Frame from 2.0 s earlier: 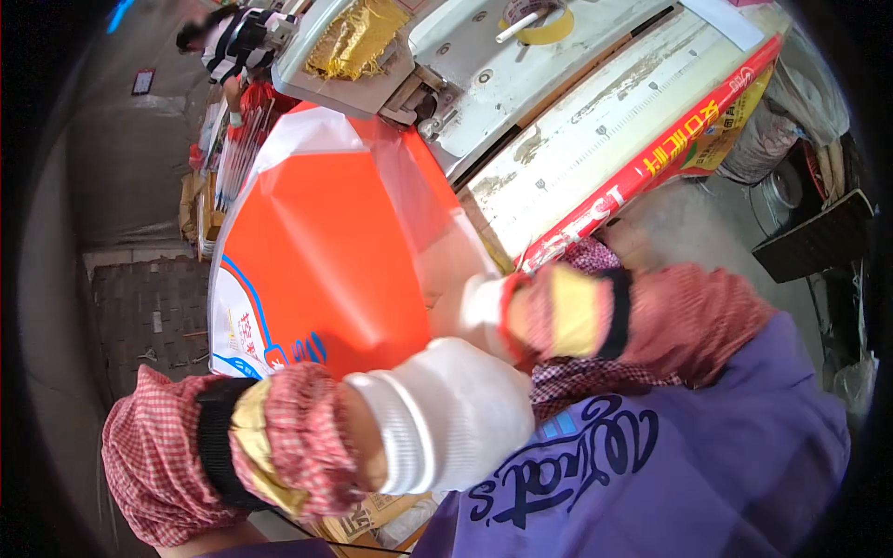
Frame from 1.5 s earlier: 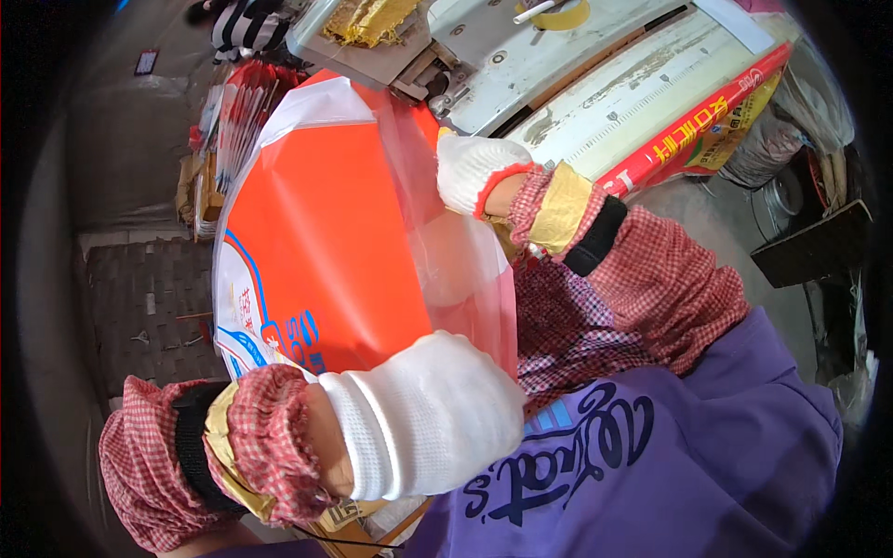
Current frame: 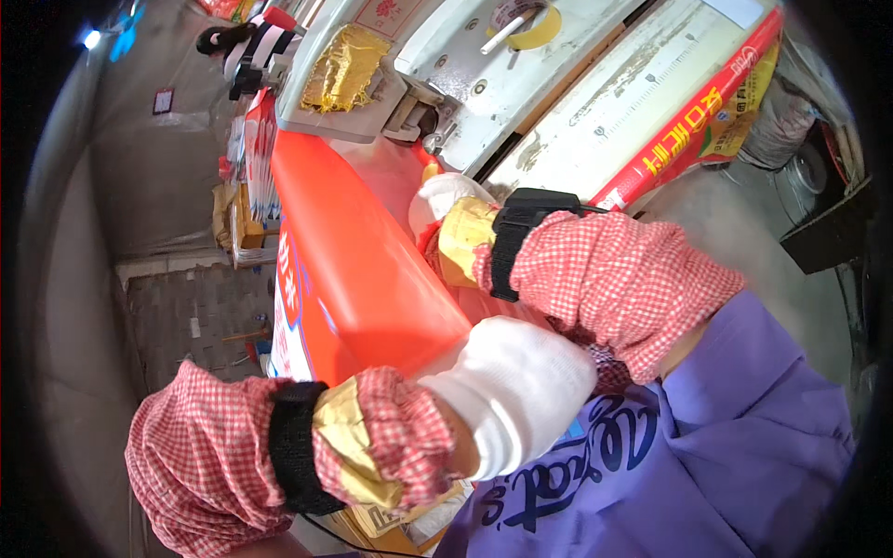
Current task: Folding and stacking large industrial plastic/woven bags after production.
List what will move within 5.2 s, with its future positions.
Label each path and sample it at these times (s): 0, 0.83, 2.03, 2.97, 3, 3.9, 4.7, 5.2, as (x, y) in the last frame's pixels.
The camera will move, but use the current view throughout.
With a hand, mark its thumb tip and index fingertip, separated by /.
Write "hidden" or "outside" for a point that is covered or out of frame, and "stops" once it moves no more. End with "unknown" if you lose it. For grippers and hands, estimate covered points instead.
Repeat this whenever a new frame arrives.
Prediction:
orange and white woven bag with clear liner: (356, 265) (318, 238) (196, 341) (300, 391) (329, 362) (358, 363) (325, 493) (428, 477)
left hand: (534, 407)/(527, 399) (497, 352)/(496, 344) (248, 324)/(226, 302) (324, 407)/(326, 398) (328, 415)/(331, 407) (374, 464)/(389, 445) (343, 532)/(340, 529) (504, 501)/(510, 497)
right hand: (508, 149)/(518, 151) (470, 199)/(472, 193) (318, 258)/(324, 244) (406, 464)/(399, 462) (399, 450)/(382, 452) (391, 299)/(359, 240) (353, 371)/(331, 354) (434, 386)/(444, 375)

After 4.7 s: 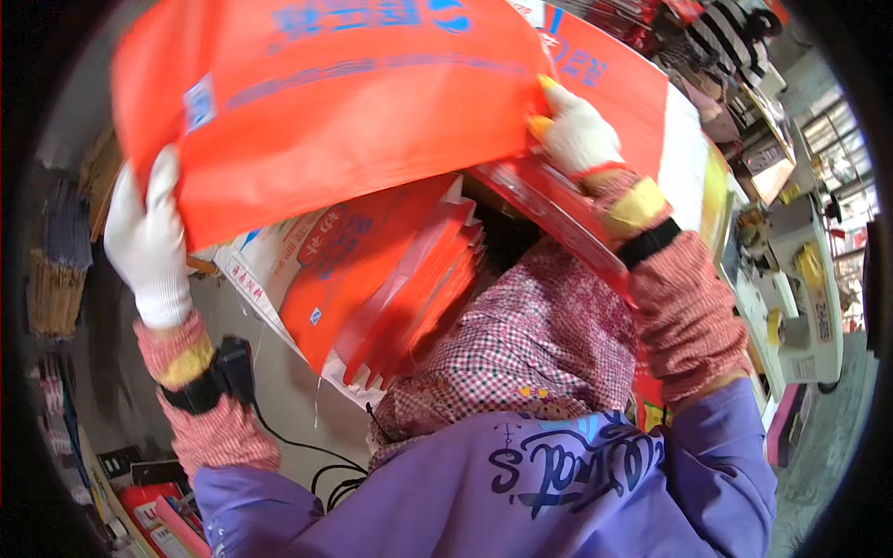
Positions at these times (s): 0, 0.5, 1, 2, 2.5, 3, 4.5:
orange and white woven bag with clear liner: (342, 84) (284, 228) (342, 257) (500, 324) stops
orange and white woven bag with clear liner: (607, 84) (607, 84) (607, 84) (543, 47) (588, 90) (570, 82) (573, 143)
left hand: (171, 158)/(169, 145) (299, 347)/(302, 348) (336, 366)/(326, 383) (657, 156)/(654, 152) (617, 266)/(628, 265) (668, 202)/(655, 188) (729, 127)/(733, 128)
right hand: (535, 118)/(543, 81) (427, 194)/(439, 202) (463, 213)/(469, 201) (610, 305)/(603, 279) (692, 240)/(661, 253) (662, 203)/(656, 214) (642, 164)/(638, 132)

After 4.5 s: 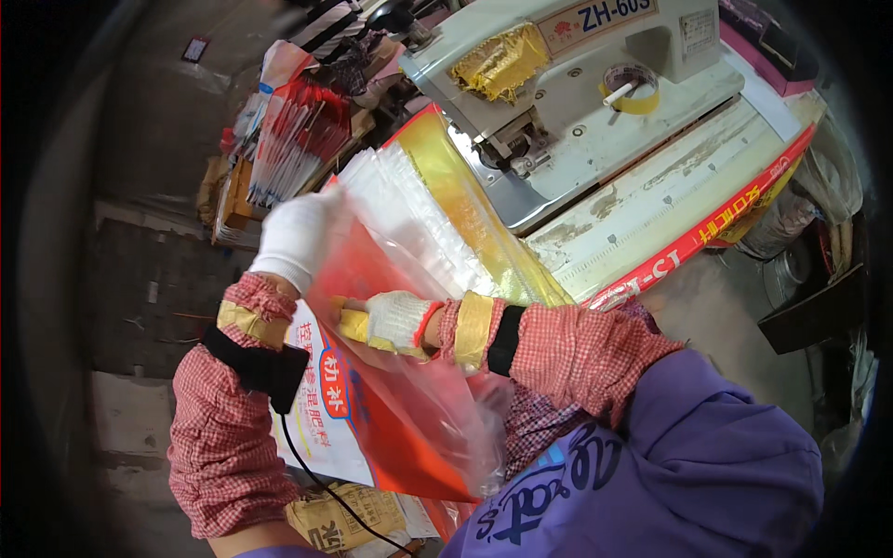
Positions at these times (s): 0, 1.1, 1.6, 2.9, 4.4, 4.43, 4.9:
orange and white woven bag with clear liner: (370, 363) (409, 309) (409, 327) (482, 338) (372, 266) (381, 269) (406, 261)
left hand: (337, 213)/(343, 192) (301, 81)/(300, 76) (297, 98)/(300, 77) (461, 168)/(465, 166) (523, 489)/(503, 479) (545, 483)/(533, 477) (581, 460)/(570, 442)
right hand: (377, 339)/(354, 324) (539, 263)/(545, 206) (503, 322)/(510, 307) (646, 344)/(633, 319) (494, 256)/(491, 254) (489, 280)/(485, 282) (536, 243)/(542, 225)

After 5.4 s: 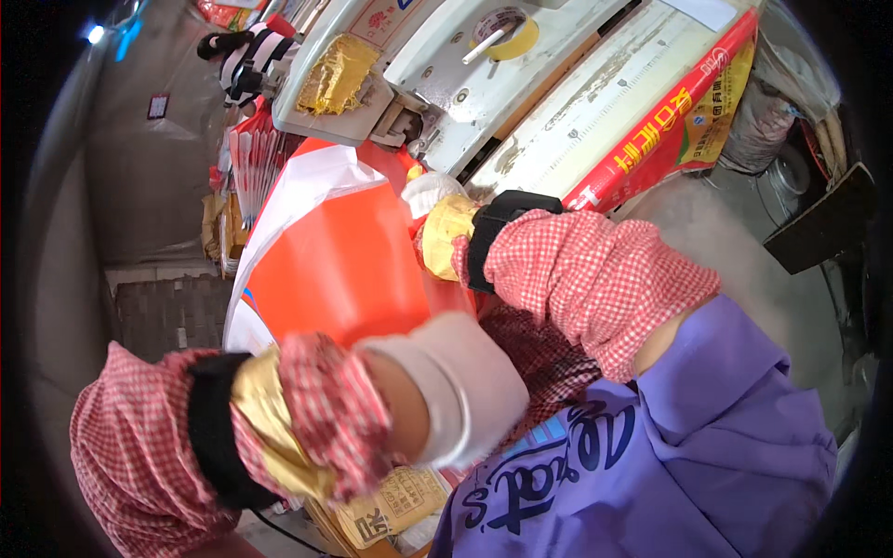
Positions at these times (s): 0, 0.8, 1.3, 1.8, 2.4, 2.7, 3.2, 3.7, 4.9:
orange and white woven bag with clear liner: (335, 258) (336, 244) (344, 243) (306, 178) (334, 261) (304, 232) (299, 250) (262, 221) (293, 335)
left hand: (438, 430)/(429, 416) (453, 402)/(445, 399) (459, 418)/(446, 420) (410, 270)/(408, 257) (357, 222)/(355, 197) (427, 362)/(432, 346) (430, 362)/(425, 354) (375, 189)/(375, 191) (321, 418)/(320, 413)
right hand: (423, 185)/(426, 205) (417, 184)/(410, 205) (408, 179)/(391, 204) (426, 207)/(411, 232) (471, 215)/(458, 224) (436, 198)/(435, 213) (436, 215)/(436, 208) (400, 211)/(402, 192) (448, 377)/(428, 383)

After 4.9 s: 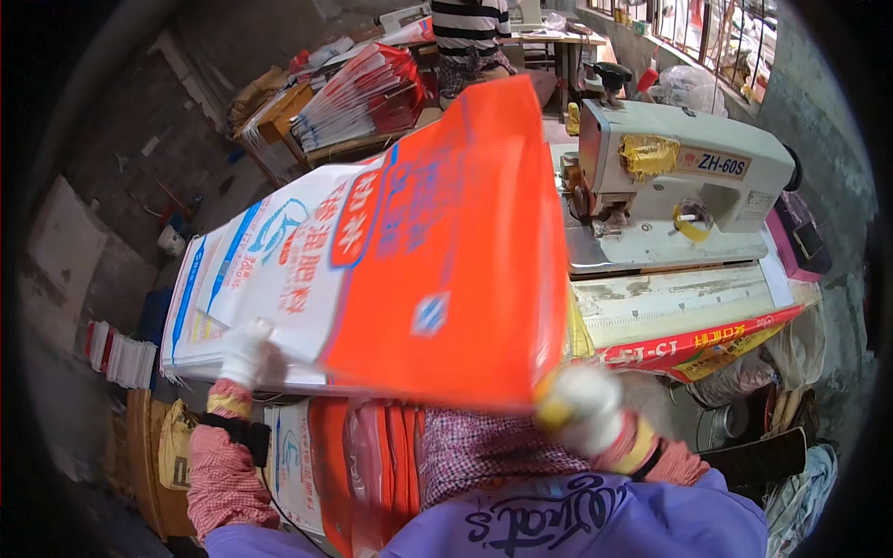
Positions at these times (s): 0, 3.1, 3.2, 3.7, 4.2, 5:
orange and white woven bag with clear liner: (398, 251) (327, 477) (321, 466) (355, 507) stops
orange and white woven bag with clear liner: (223, 272) (223, 272) (223, 272) (312, 256) (322, 264) (357, 286)
left hand: (260, 340)/(264, 334) (384, 550)/(385, 557) (349, 530)/(345, 542) (446, 261)/(439, 246) (473, 322)/(472, 317) (309, 240)/(306, 240)
right hand: (550, 409)/(541, 405) (379, 397)/(389, 386) (385, 394)/(387, 384) (440, 440)/(417, 429) (509, 260)/(495, 279) (525, 277)/(519, 268)

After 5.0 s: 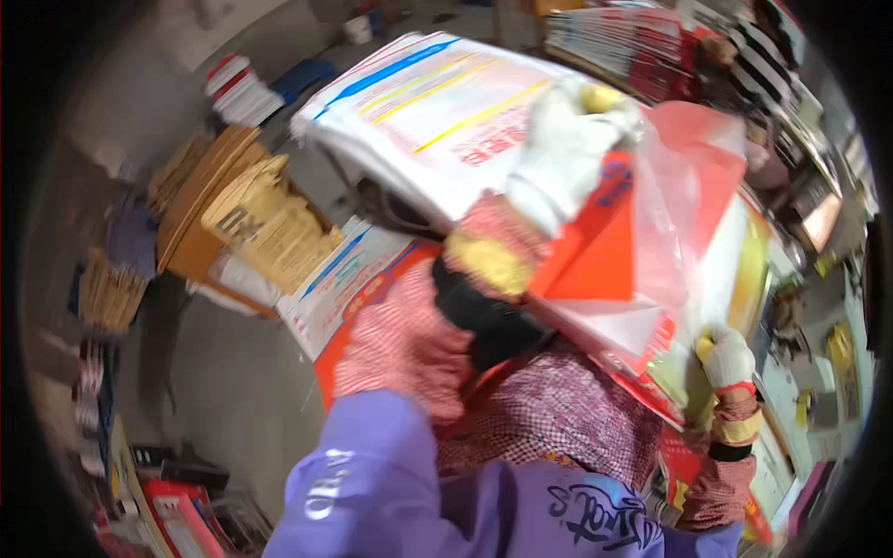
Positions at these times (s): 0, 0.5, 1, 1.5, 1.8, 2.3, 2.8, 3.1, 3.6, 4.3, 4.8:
orange and white woven bag with clear liner: (572, 195) (529, 182) (502, 244) (529, 192) (558, 215) (582, 233) (518, 205) (574, 316) (578, 319) (632, 235) (697, 196)
left hand: (668, 149)/(663, 143) (590, 418)/(596, 411) (746, 211)/(759, 210) (763, 97)/(752, 92) (835, 129)/(832, 115) (827, 159)/(818, 148) (776, 122)/(770, 110) (764, 260)/(764, 256) (762, 299)/(763, 294) (793, 248)/(790, 237) (767, 446)/(764, 430)
right hand: (720, 332)/(721, 320) (714, 212)/(706, 215) (648, 223)/(651, 203) (629, 241)/(622, 238) (575, 375)/(572, 362) (751, 390)/(775, 362) (726, 346)/(721, 334) (706, 451)/(704, 435) (686, 489)/(687, 479) (745, 349)/(742, 347) (740, 353)/(742, 339)

